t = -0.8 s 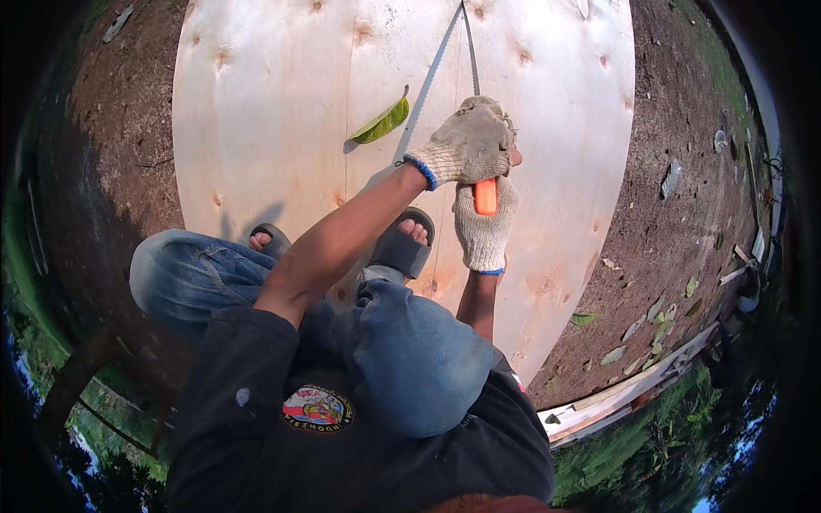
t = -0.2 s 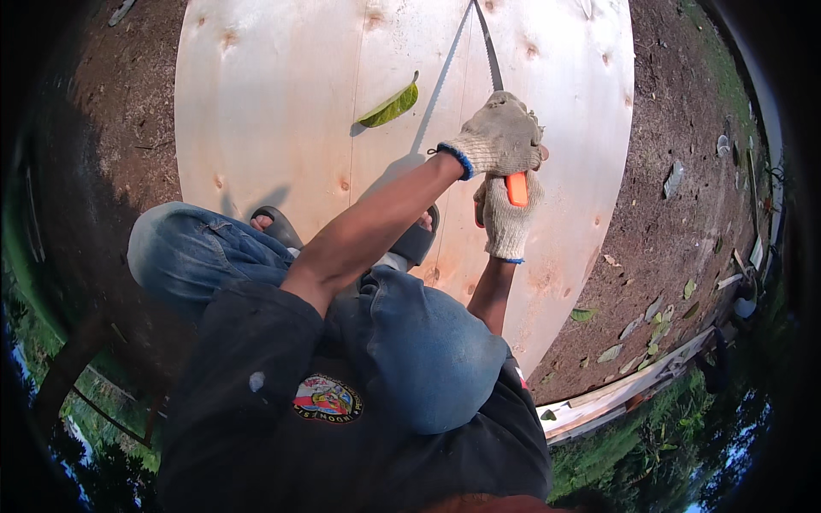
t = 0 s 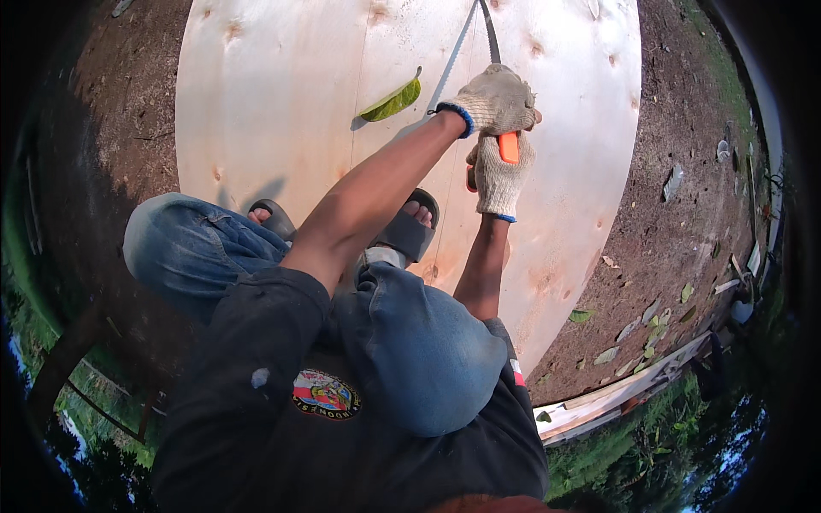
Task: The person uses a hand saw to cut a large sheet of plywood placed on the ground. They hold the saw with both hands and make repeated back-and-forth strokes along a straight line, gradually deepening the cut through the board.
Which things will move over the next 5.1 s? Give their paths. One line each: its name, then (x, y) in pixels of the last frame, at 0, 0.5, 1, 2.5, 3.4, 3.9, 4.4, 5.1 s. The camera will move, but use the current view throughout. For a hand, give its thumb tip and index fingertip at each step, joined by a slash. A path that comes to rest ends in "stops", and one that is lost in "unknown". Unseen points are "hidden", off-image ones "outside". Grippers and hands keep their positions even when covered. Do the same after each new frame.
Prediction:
hand saw with orange handle: (508, 142) (490, 179) (497, 139) (470, 197) (479, 178) (482, 182) (481, 184) (481, 198)
left hand: (531, 125)/(513, 125) (521, 145)/(502, 138) (520, 122)/(503, 116) (497, 161)/(483, 159) (507, 144)/(491, 141) (508, 147)/(494, 147) (507, 153)/(492, 150) (510, 159)/(496, 153)
right hand: (486, 129)/(487, 136) (475, 149)/(480, 151) (473, 128)/(477, 131) (455, 177)/(472, 156) (460, 164)/(473, 153) (466, 159)/(476, 149) (461, 169)/(473, 162) (464, 179)/(475, 173)

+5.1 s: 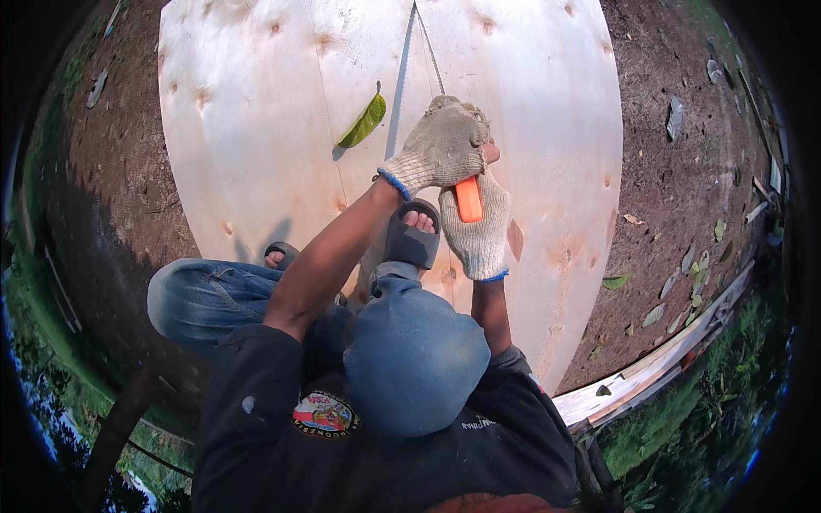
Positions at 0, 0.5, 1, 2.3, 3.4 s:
hand saw with orange handle: (468, 195) (467, 160) (468, 204) (477, 180) (475, 188)
left hand: (488, 147)/(474, 145) (477, 128)/(466, 128) (489, 156)/(475, 156) (483, 129)/(488, 122) (272, 130)/(312, 117)
right hand: (445, 181)/(455, 172) (445, 159)/(454, 147) (446, 191)/(456, 178) (460, 182)/(467, 162) (470, 216)/(487, 181)

